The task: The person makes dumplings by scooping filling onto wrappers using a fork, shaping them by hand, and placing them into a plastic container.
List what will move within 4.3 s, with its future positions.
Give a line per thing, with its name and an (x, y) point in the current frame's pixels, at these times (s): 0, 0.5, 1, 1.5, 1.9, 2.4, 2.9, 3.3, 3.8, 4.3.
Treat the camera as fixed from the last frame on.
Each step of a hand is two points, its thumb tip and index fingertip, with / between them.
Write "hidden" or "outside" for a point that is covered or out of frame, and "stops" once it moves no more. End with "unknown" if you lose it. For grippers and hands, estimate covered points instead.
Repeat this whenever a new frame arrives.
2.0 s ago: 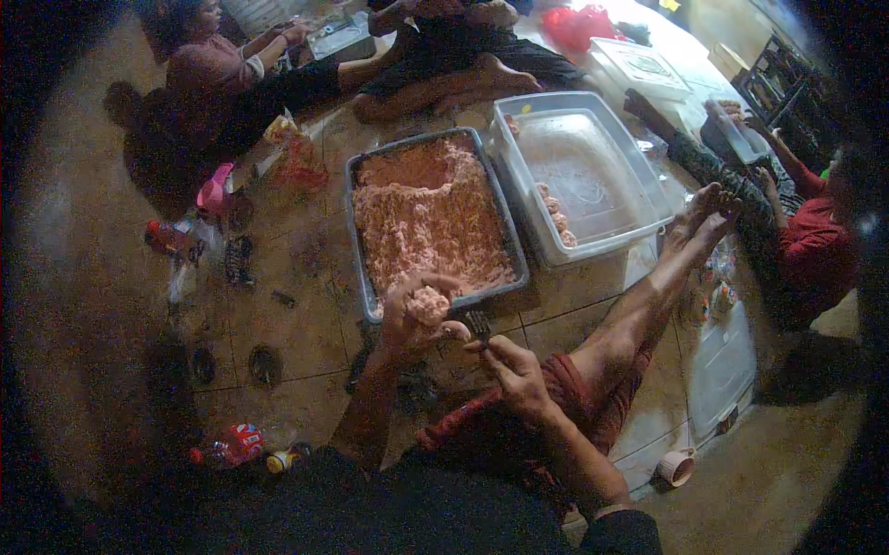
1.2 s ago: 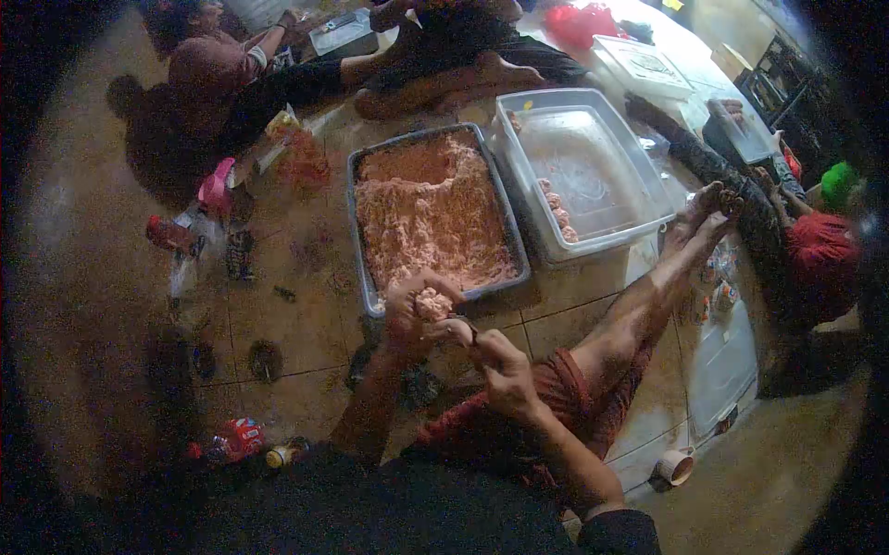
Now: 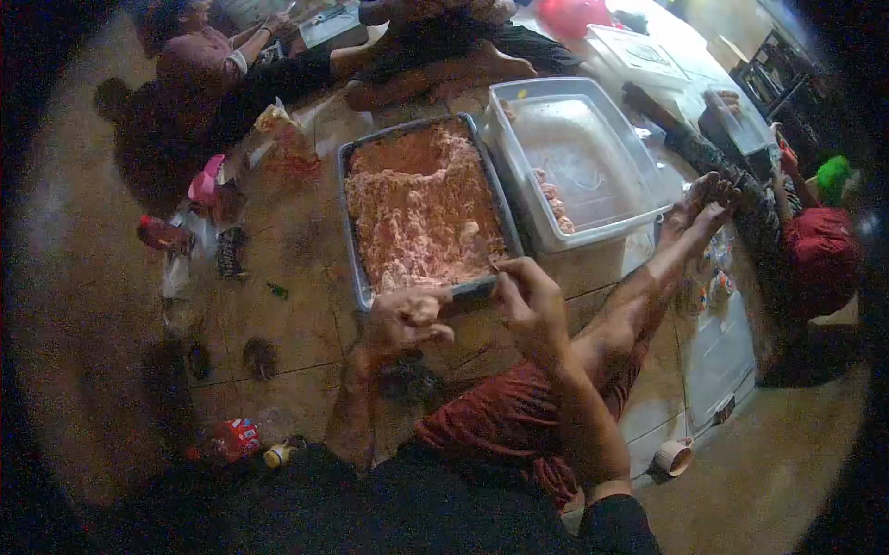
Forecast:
metal fork: (493, 264) (495, 305) (480, 319) (480, 298) (469, 319) (465, 329) (484, 313) (468, 321) (466, 323) (488, 311)
left hand: (447, 327)/(435, 302) (463, 317)/(448, 303) (459, 311)/(443, 300) (453, 356)/(448, 322) (461, 324)/(451, 312) (458, 338)/(451, 307) (462, 317)/(451, 305) (463, 296)/(443, 285) (459, 316)/(451, 308) (461, 323)/(445, 304)
right hand: (504, 274)/(500, 266) (509, 320)/(512, 310) (503, 332)/(502, 320) (487, 299)/(491, 295) (493, 324)/(498, 323) (490, 337)/(490, 328) (500, 326)/(507, 322) (489, 329)/(495, 325) (483, 329)/(489, 325) (509, 319)/(513, 317)

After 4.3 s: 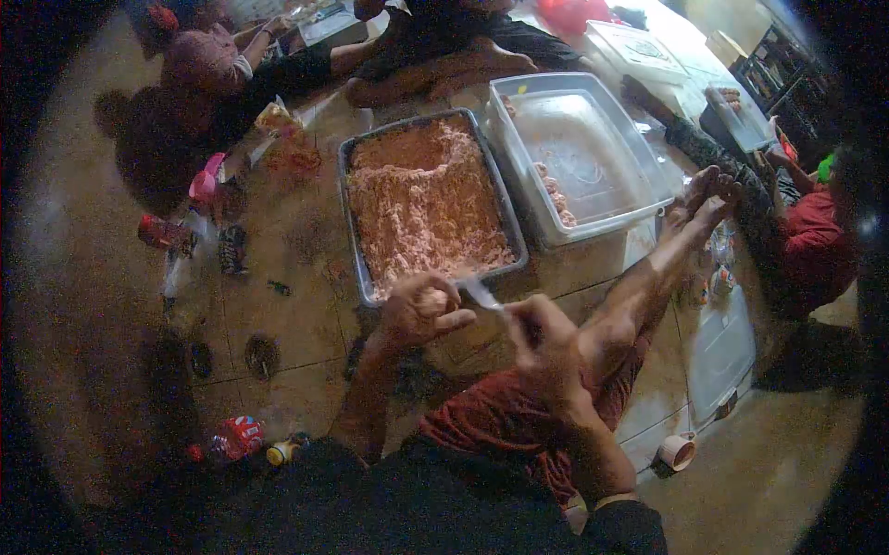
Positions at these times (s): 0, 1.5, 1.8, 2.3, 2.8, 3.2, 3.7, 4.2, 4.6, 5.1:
metal fork: (492, 304) (479, 315) (488, 317) (508, 304) (481, 310) (498, 267) (511, 264) (524, 260) (524, 260) (505, 256)
filled dumpling: (433, 301) (443, 301) (437, 294) (440, 300) (437, 294) (402, 289) (471, 254) (583, 193) (580, 215) (581, 217)
left hand: (464, 316)/(448, 298) (471, 310)/(455, 302) (466, 301)/(452, 295) (473, 309)/(462, 295) (462, 310)/(455, 292) (424, 297)/(420, 287) (449, 278)/(454, 232) (477, 302)/(482, 271) (492, 311)/(496, 285) (447, 354)/(440, 340)
right hand: (513, 312)/(517, 309) (497, 326)/(501, 323) (504, 324)/(508, 316) (521, 315)/(524, 311) (496, 324)/(498, 317) (508, 283)/(510, 275) (485, 272)/(483, 235) (587, 195)/(581, 192) (582, 201)/(583, 208) (525, 256)/(533, 248)

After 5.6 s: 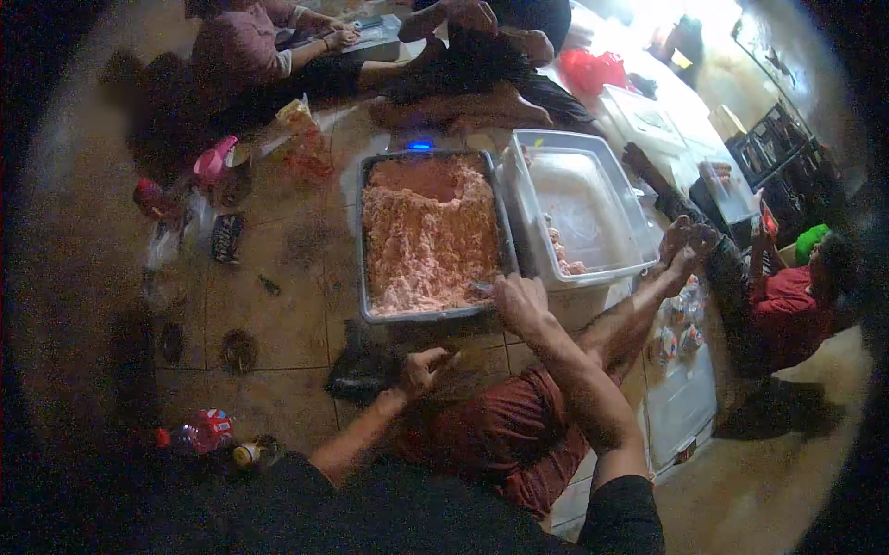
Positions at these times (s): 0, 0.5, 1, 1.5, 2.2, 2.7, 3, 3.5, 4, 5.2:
metal fork: (485, 289) (462, 296) (454, 295) (484, 270) (500, 270) (505, 283) (510, 283) (477, 297) (481, 312) (477, 306)
dumpling in a round wrapper: hidden (432, 374) (429, 366) (421, 359) (428, 360) (428, 343) (441, 307) (461, 288) (446, 298) (443, 309)
left hand: (452, 370)/(450, 352) (429, 374)/(414, 366) (437, 372)/(429, 351) (412, 359)/(424, 354) (417, 344)/(445, 362) (440, 343)/(443, 335) (405, 277)/(444, 276) (398, 255)/(468, 253) (397, 266)/(455, 263) (395, 273)/(452, 280)
right hand: (502, 290)/(503, 286) (463, 298)/(461, 282) (469, 296)/(459, 285) (491, 270)/(493, 268) (508, 273)/(507, 264) (520, 278)/(517, 274) (527, 289)/(526, 282) (496, 323)/(484, 302) (508, 331)/(499, 309) (501, 328)/(494, 308)

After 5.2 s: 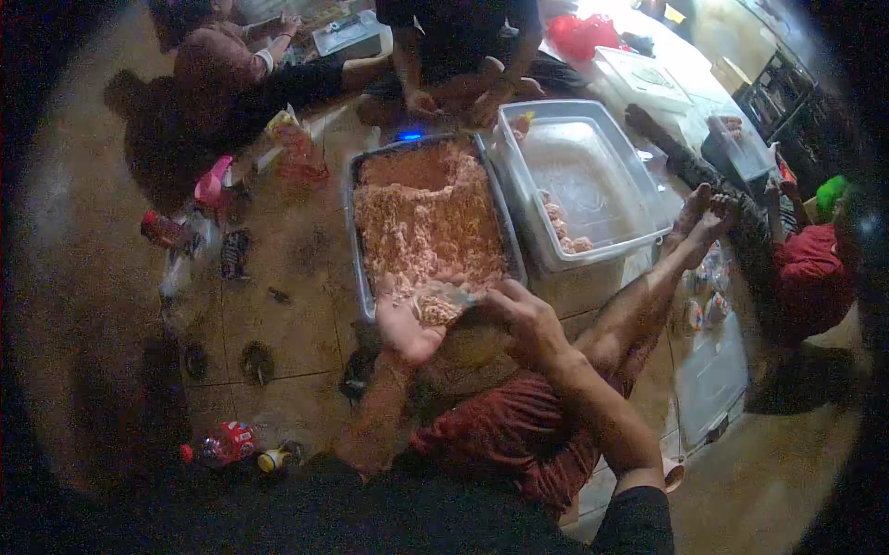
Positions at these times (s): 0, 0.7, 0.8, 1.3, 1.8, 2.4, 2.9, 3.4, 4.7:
metal fork: (474, 297) (481, 289) (474, 296) (481, 307) (486, 302) (478, 327) (466, 336) (490, 311) (484, 314)
dumpling in a round wrapper: (438, 304) (420, 297) (428, 297) (431, 302) (434, 293) (443, 307) (436, 307) (443, 315) (434, 307)
left hand: (384, 273)/(444, 273) (375, 275)/(428, 260) (383, 275)/(434, 262) (385, 279)/(442, 274) (372, 272)/(435, 255) (391, 279)/(452, 270) (385, 279)/(439, 270) (414, 274)/(458, 284) (468, 315)/(449, 297)
right hand: (498, 319)/(486, 300) (511, 313)/(502, 291) (498, 320)/(491, 300) (504, 332)/(498, 318) (513, 324)/(508, 306) (501, 346)/(497, 336) (494, 349)/(490, 340) (509, 322)/(511, 313) (491, 330)/(486, 319)

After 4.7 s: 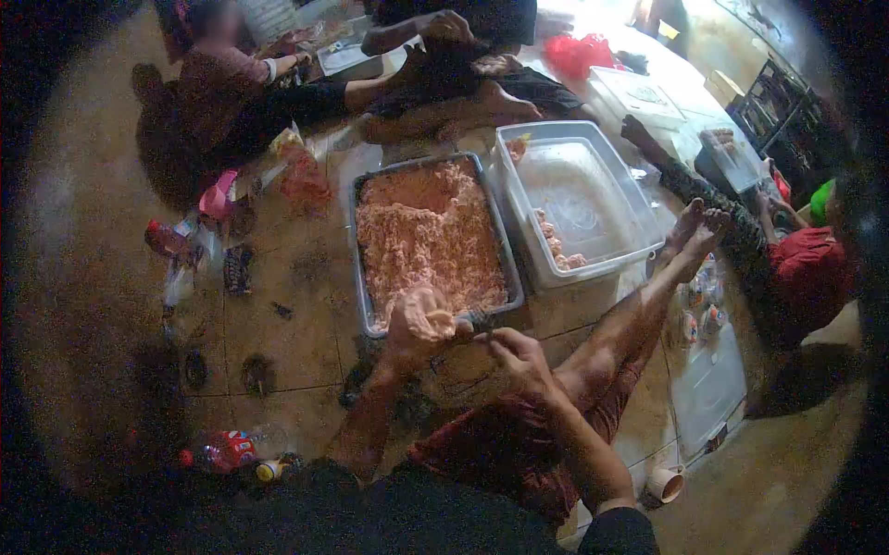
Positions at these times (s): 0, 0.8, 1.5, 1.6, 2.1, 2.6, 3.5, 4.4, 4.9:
metal fork: (482, 329) (478, 334) (481, 342) (473, 346) (483, 337) (493, 325) (473, 337) (478, 338) (482, 331)
dumpling in a round wrapper: (433, 321) (420, 304) (430, 316) (441, 317) (438, 321) (438, 317) (442, 331) (444, 330) (447, 324)
left hand: (466, 328)/(448, 311) (453, 317)/(437, 300) (476, 324)/(454, 287) (476, 330)/(458, 298) (471, 347)/(458, 314) (459, 334)/(444, 305) (470, 344)/(454, 327) (474, 340)/(461, 321) (467, 326)/(459, 316)
right hand: (488, 344)/(483, 333) (480, 351)/(470, 348) (483, 362)/(477, 352) (474, 364)/(466, 352) (469, 357)/(460, 344) (517, 338)/(512, 325) (490, 348)/(492, 343) (498, 343)/(504, 337) (500, 340)/(502, 335)

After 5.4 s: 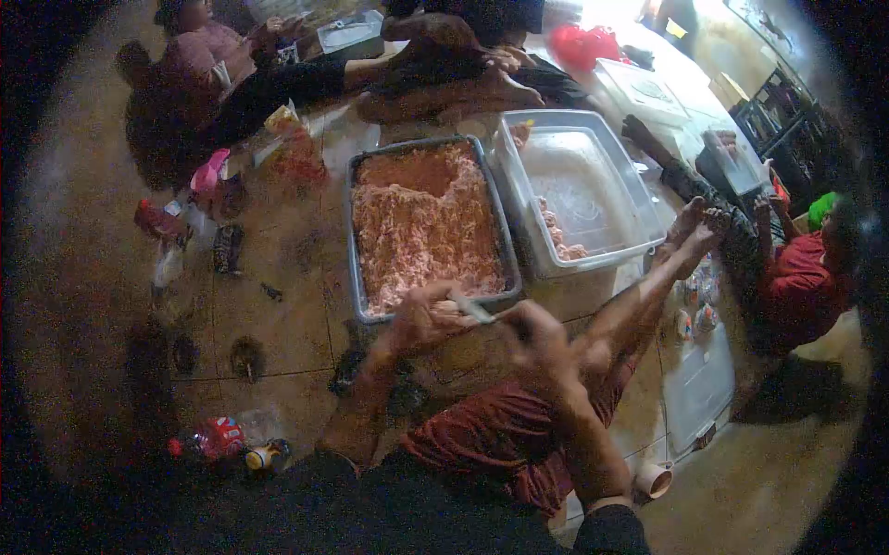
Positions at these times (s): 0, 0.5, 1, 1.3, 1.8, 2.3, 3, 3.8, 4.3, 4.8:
metal fork: (481, 314) (474, 319) (467, 321) (462, 321) (472, 293) (482, 266) (482, 266) (433, 276) (406, 300) (452, 275)
dumpling in a round wrapper: (447, 314) (443, 307) (441, 307) (436, 310) (476, 276) (571, 238) hidden hidden hidden hidden
round dumpling wrapper: hidden hidden hidden hidden hidden hidden hidden hidden (452, 357) (412, 277)
left hand: (469, 319)/(459, 308) (459, 315)/(450, 304) (464, 324)/(450, 306) (451, 339)/(445, 308) (450, 291)/(457, 265) (458, 324)/(460, 302) (457, 358)/(454, 345) (451, 358)/(443, 354) (452, 349)/(452, 344) (345, 277)/(402, 258)
right hand: (509, 318)/(513, 311) (492, 328)/(494, 326) (490, 330)/(492, 326) (482, 329)/(485, 319) (483, 283)/(485, 258) (573, 232)/(574, 236) (501, 242)/(510, 238) (443, 270)/(428, 256) (416, 297)/(417, 292) (474, 292)/(466, 279)

